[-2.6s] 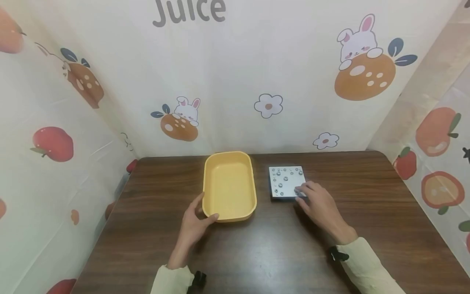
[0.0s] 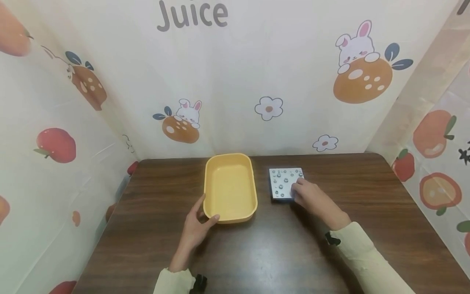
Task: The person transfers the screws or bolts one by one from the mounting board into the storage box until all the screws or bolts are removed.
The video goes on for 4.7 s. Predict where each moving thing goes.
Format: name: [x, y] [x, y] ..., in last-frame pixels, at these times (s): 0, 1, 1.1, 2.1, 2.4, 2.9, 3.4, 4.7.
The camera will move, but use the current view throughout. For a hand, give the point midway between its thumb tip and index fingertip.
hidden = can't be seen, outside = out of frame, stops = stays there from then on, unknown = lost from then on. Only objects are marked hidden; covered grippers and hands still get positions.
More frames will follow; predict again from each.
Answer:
small metal bolt: hidden [295, 195] [295, 194] [289, 193] [285, 194] [280, 195] [270, 196] [251, 191]
right hand: [295, 197] [297, 196] [297, 195] [290, 195] [286, 196] [281, 198] [271, 199] [251, 192]

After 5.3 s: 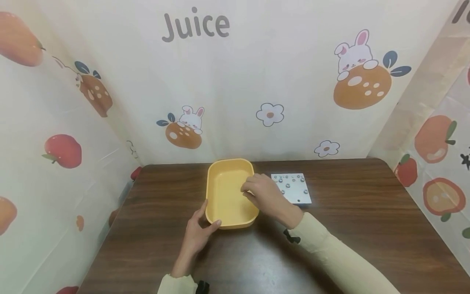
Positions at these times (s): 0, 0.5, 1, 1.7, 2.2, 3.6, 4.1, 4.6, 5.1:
small metal bolt: [243, 194] [234, 193] [229, 191] [226, 192] [223, 196] [222, 208] stops
right hand: [243, 194] [234, 192] [229, 190] [226, 192] [227, 194] [220, 201] [219, 202] stops

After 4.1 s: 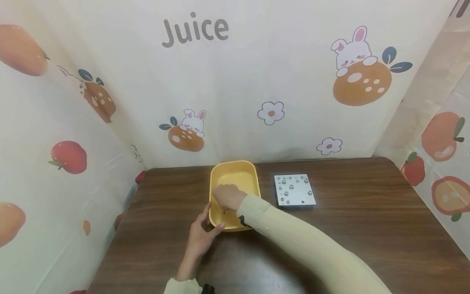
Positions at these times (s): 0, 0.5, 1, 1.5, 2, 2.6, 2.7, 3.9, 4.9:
right hand: [222, 205] [221, 206] [221, 208] [223, 209] [229, 200] [235, 199] [235, 199] [248, 198] [265, 196]

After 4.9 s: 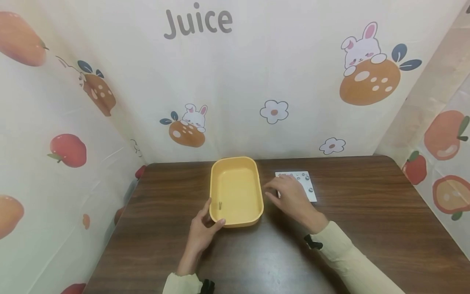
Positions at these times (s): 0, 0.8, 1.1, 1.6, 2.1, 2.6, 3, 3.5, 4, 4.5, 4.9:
right hand: [266, 192] [278, 193] [281, 193] [285, 191] [287, 192] [286, 192] [286, 192] [287, 193] [289, 200] stops

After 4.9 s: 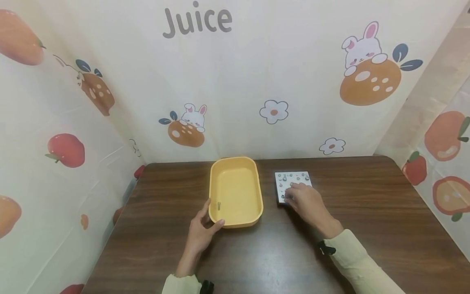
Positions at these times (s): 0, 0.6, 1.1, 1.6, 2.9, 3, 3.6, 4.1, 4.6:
small metal bolt: [288, 198] [288, 198] [288, 198] [288, 197] [273, 194] [272, 194] [264, 193] [256, 193] [249, 193]
right hand: [288, 200] [288, 201] [288, 201] [289, 199] [273, 194] [272, 194] [263, 194] [256, 194] [249, 194]

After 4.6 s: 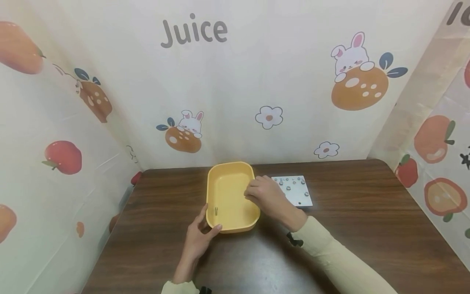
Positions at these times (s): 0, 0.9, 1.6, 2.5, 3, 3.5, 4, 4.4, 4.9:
small metal bolt: [246, 196] [237, 197] [230, 195] [218, 199] [216, 199] [219, 201] [218, 204] stops
right hand: [245, 198] [237, 197] [231, 196] [222, 199] stops

